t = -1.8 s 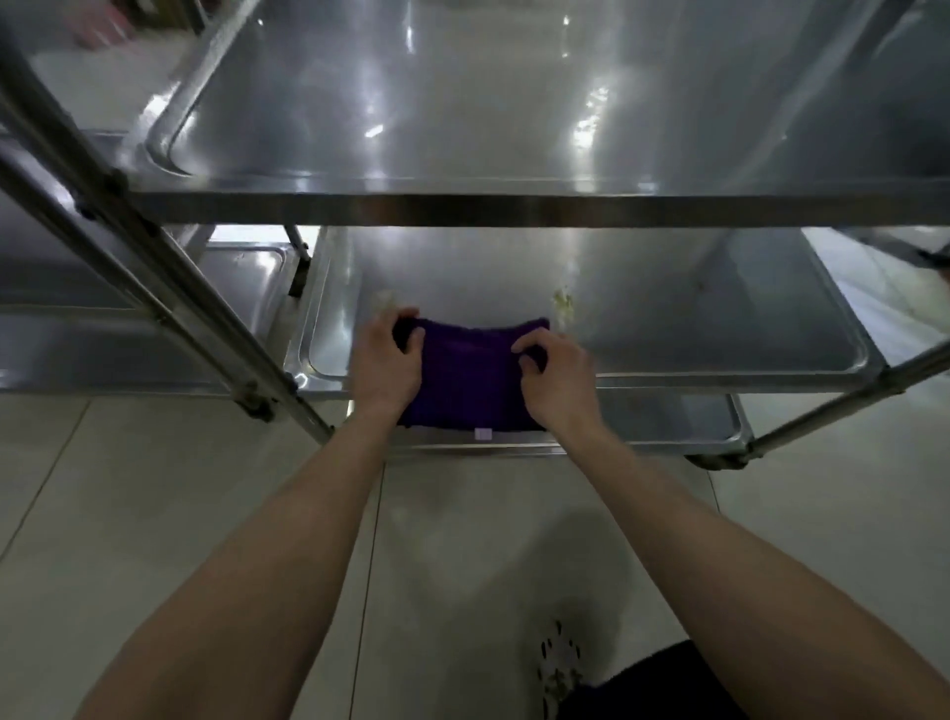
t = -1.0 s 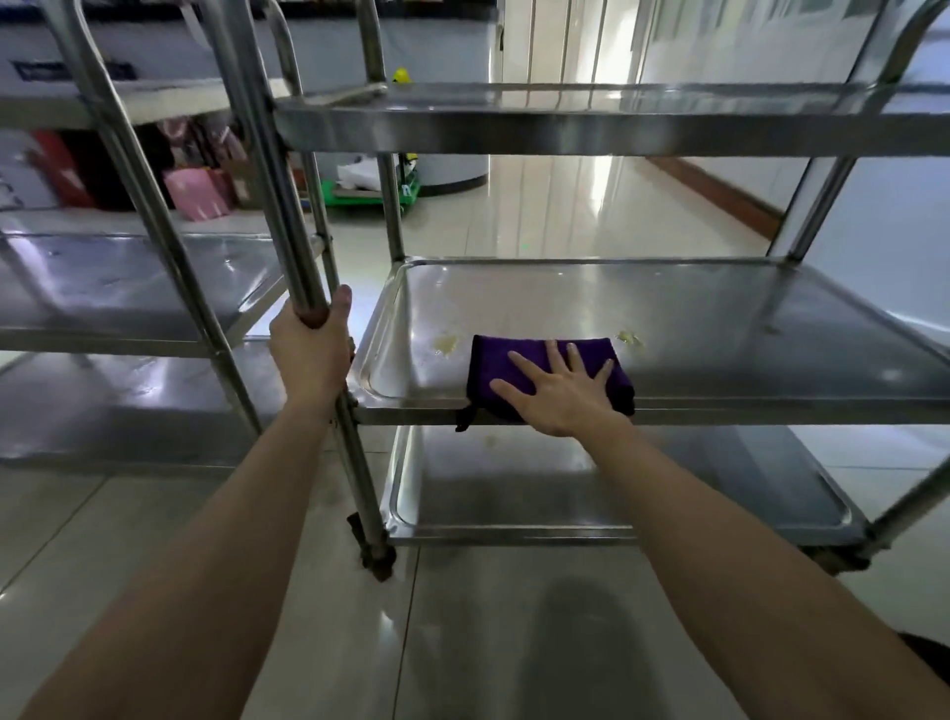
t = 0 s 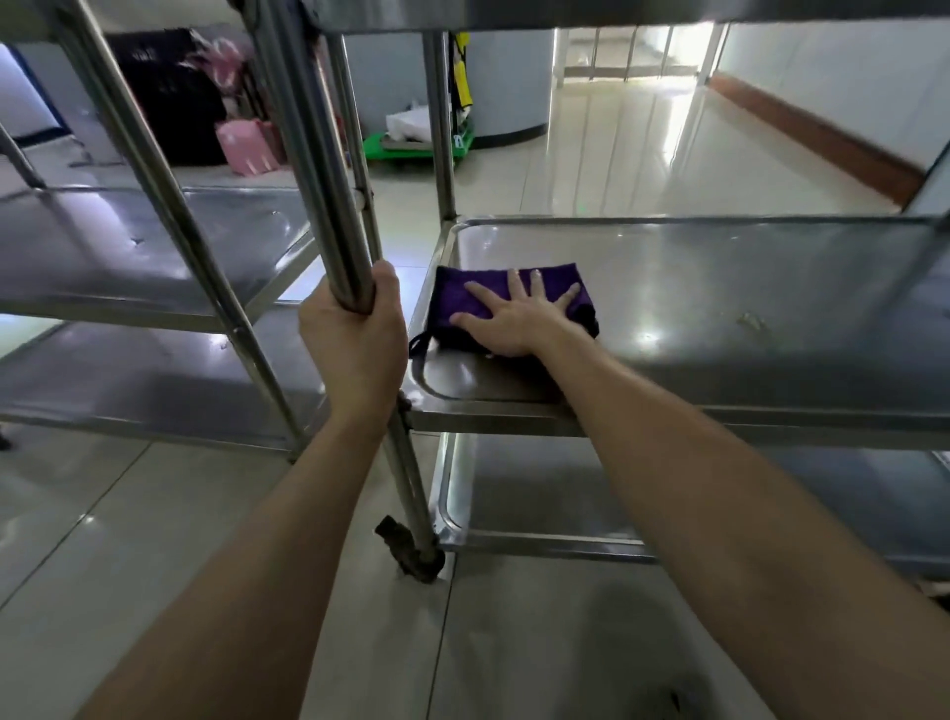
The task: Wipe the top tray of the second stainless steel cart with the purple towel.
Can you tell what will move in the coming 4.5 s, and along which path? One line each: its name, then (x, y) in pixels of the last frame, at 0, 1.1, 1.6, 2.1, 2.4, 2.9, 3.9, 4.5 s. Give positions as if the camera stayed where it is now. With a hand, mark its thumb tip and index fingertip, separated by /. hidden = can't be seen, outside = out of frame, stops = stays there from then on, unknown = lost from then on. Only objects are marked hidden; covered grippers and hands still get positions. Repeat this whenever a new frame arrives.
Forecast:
purple towel: (511, 307) (507, 262) (556, 326) (710, 354) (712, 353) (774, 340) (660, 268) (841, 301)
left hand: (381, 261)/(369, 311) (389, 226)/(379, 267) (402, 221)/(395, 256) (412, 253)/(367, 249) (591, 314)/(578, 301) (585, 318)/(563, 305) (570, 291)/(549, 274) (674, 280)/(642, 264)
right hand: (453, 315)/(474, 283) (448, 264)/(476, 242) (522, 336)/(518, 305) (666, 355)/(665, 319) (669, 364)/(662, 322) (739, 368)/(733, 314) (618, 269)/(618, 247) (793, 300)/(781, 273)

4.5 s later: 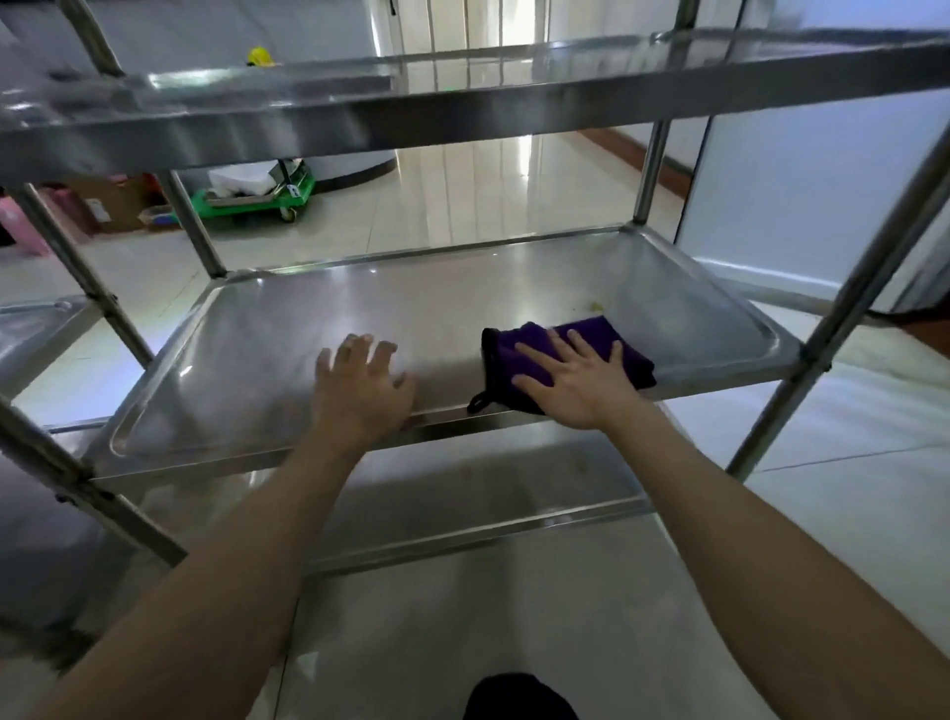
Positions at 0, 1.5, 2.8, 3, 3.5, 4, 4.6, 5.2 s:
purple towel: (564, 364) (610, 357) (668, 352) (652, 328) (515, 357) (497, 395) (425, 300) (400, 388)
left hand: (407, 372)/(385, 353) (421, 385)/(415, 362) (418, 393)/(411, 366) (421, 393)/(415, 365) (424, 383)/(422, 360) (324, 378)/(313, 355) (305, 376)/(300, 362) (261, 407)/(253, 386)
right hand: (517, 374)/(519, 338) (578, 367)/(568, 339) (633, 360)/(625, 332) (597, 328)/(614, 304) (483, 366)/(476, 340) (445, 409)/(452, 366) (370, 310)/(391, 288) (343, 406)/(351, 368)

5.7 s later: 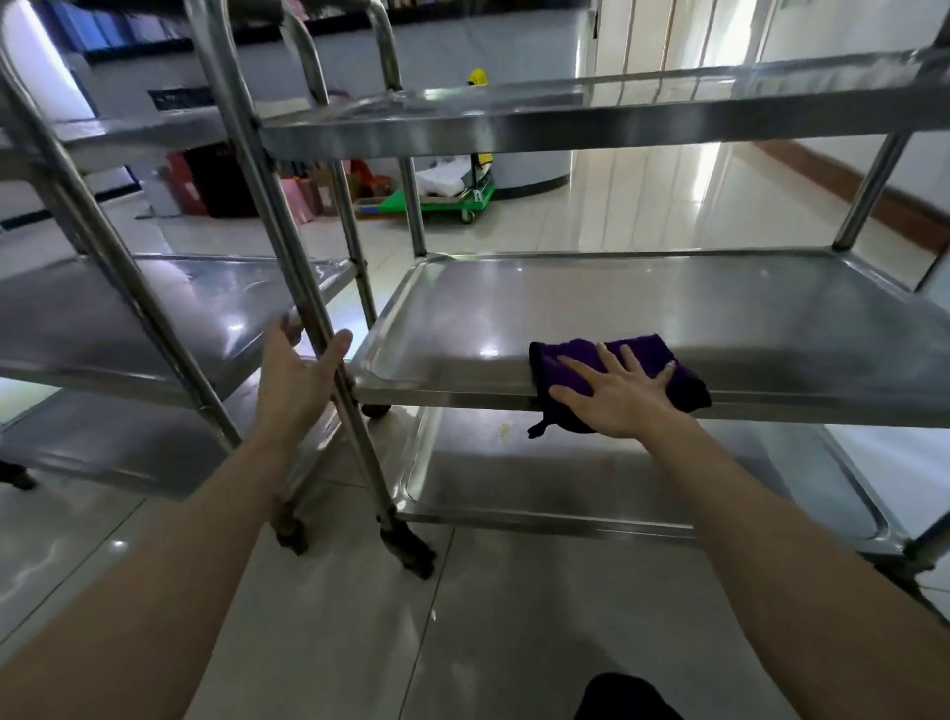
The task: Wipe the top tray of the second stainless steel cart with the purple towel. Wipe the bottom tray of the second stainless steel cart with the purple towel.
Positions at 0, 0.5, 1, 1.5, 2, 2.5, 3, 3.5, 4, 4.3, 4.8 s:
purple towel: (615, 382) (464, 369) (458, 334) (428, 300) (401, 348) (416, 347) (390, 435) (447, 483) (455, 453) (460, 456) (487, 443)
left hand: (348, 336)/(305, 317) (310, 287)/(302, 285) (325, 273)/(315, 278) (318, 269)/(311, 268) (324, 271)/(313, 273) (344, 352)/(347, 369) (363, 416)/(371, 424) (412, 478)/(410, 464) (376, 461)/(349, 472) (374, 418)/(372, 442) (374, 426)/(373, 443)
right hand: (555, 385)/(564, 354) (403, 370)/(429, 343) (400, 331)/(432, 309) (372, 304)/(400, 287) (366, 320)/(383, 319) (429, 314)/(444, 306) (438, 409)/(438, 390) (495, 458)/(509, 444) (442, 466)/(461, 449) (419, 465)/(439, 438) (450, 444)/(470, 421)

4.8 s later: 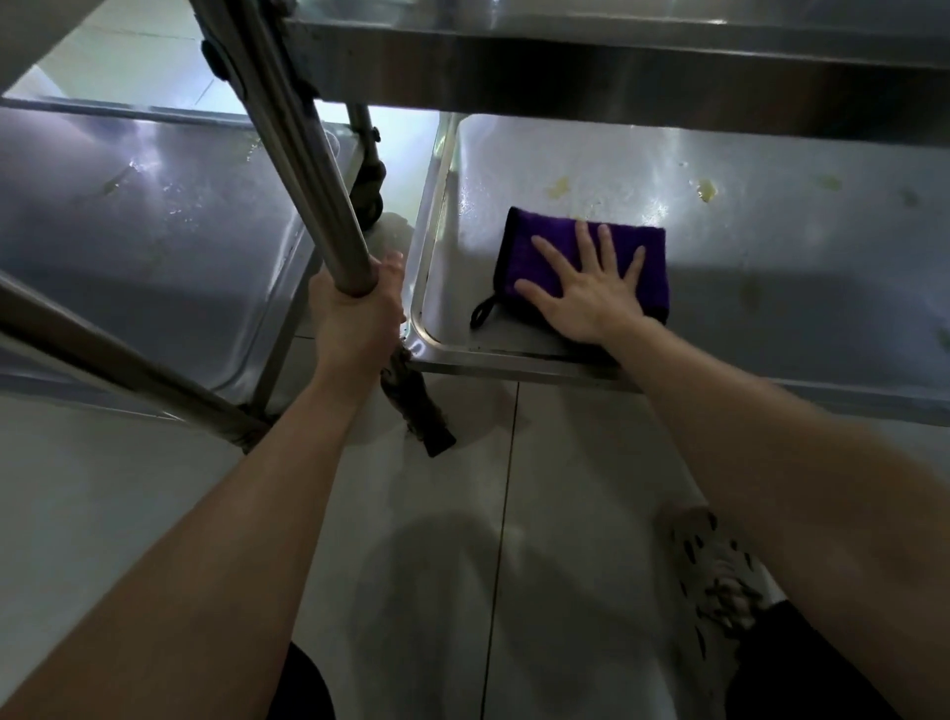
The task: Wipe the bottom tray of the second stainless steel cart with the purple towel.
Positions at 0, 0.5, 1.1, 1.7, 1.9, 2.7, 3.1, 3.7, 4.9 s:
purple towel: (580, 278) (491, 292) (697, 321) (490, 278) (494, 297) (662, 326) (728, 298) (661, 298) (794, 328)
left hand: (395, 254)/(401, 291) (401, 260)/(402, 285) (407, 258)/(397, 291) (398, 268)/(395, 289) (401, 267)/(397, 292) (594, 397)/(556, 274) (612, 400)/(551, 282) (602, 398)/(546, 281) (725, 331)/(716, 273)
right hand: (520, 281)/(543, 237) (432, 311)/(449, 260) (635, 333)/(656, 287) (430, 288)/(449, 239) (445, 319)/(450, 269) (617, 338)/(621, 289) (681, 297)/(693, 254) (613, 311)/(618, 264) (746, 328)/(773, 278)

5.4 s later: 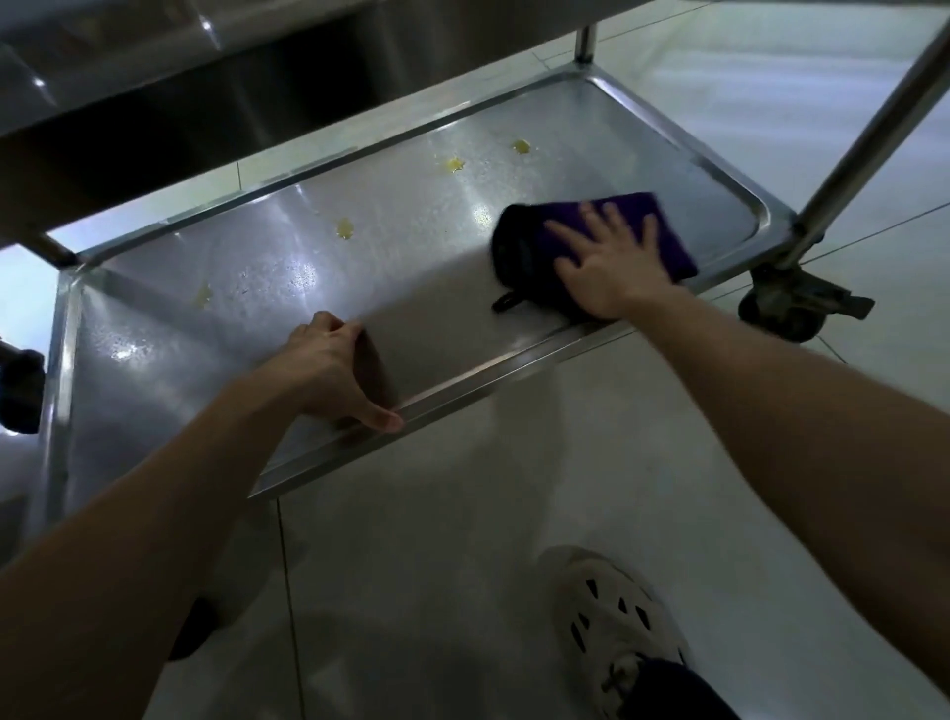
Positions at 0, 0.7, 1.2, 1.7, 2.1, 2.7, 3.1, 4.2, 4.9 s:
purple towel: (589, 252) (546, 303) (480, 281) (665, 236) (494, 325) (574, 230) (486, 308) (367, 361) (224, 385)
left hand: (413, 428)/(362, 327) (424, 436)/(388, 306) (424, 438)/(392, 304) (433, 438)/(397, 308) (433, 440)/(402, 313) (432, 425)/(394, 301) (385, 409)/(334, 330) (45, 531)/outside outside
right hand: (559, 256)/(555, 217) (492, 320)/(503, 272) (431, 318)/(435, 270) (610, 239)/(625, 209) (466, 361)/(443, 325) (519, 243)/(529, 202) (452, 349)/(432, 300) (295, 390)/(347, 311) (154, 444)/(185, 349)

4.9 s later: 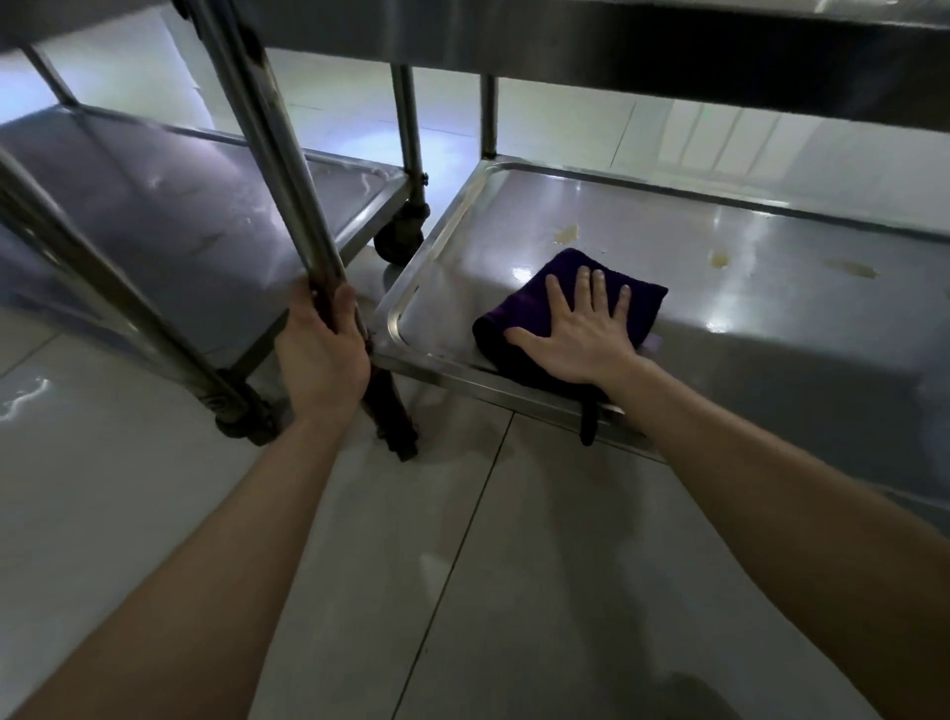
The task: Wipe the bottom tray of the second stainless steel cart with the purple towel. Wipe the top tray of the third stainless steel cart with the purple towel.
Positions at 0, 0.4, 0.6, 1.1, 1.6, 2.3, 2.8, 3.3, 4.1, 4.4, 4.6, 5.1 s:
purple towel: (568, 321) (452, 308) (459, 342) (524, 389) (268, 364) (253, 592) hidden hidden hidden hidden hidden hidden
left hand: (337, 286)/(323, 288) (346, 286)/(328, 278) (348, 289)/(326, 276) (348, 344)/(318, 332) (102, 418)/(111, 386) (2, 619)/(91, 495) unknown
right hand: (506, 327)/(554, 275) (386, 325)/(408, 273) (405, 362)/(417, 311) (517, 395)/(480, 379) (242, 370)/(160, 311) (222, 680)/(210, 520) unknown

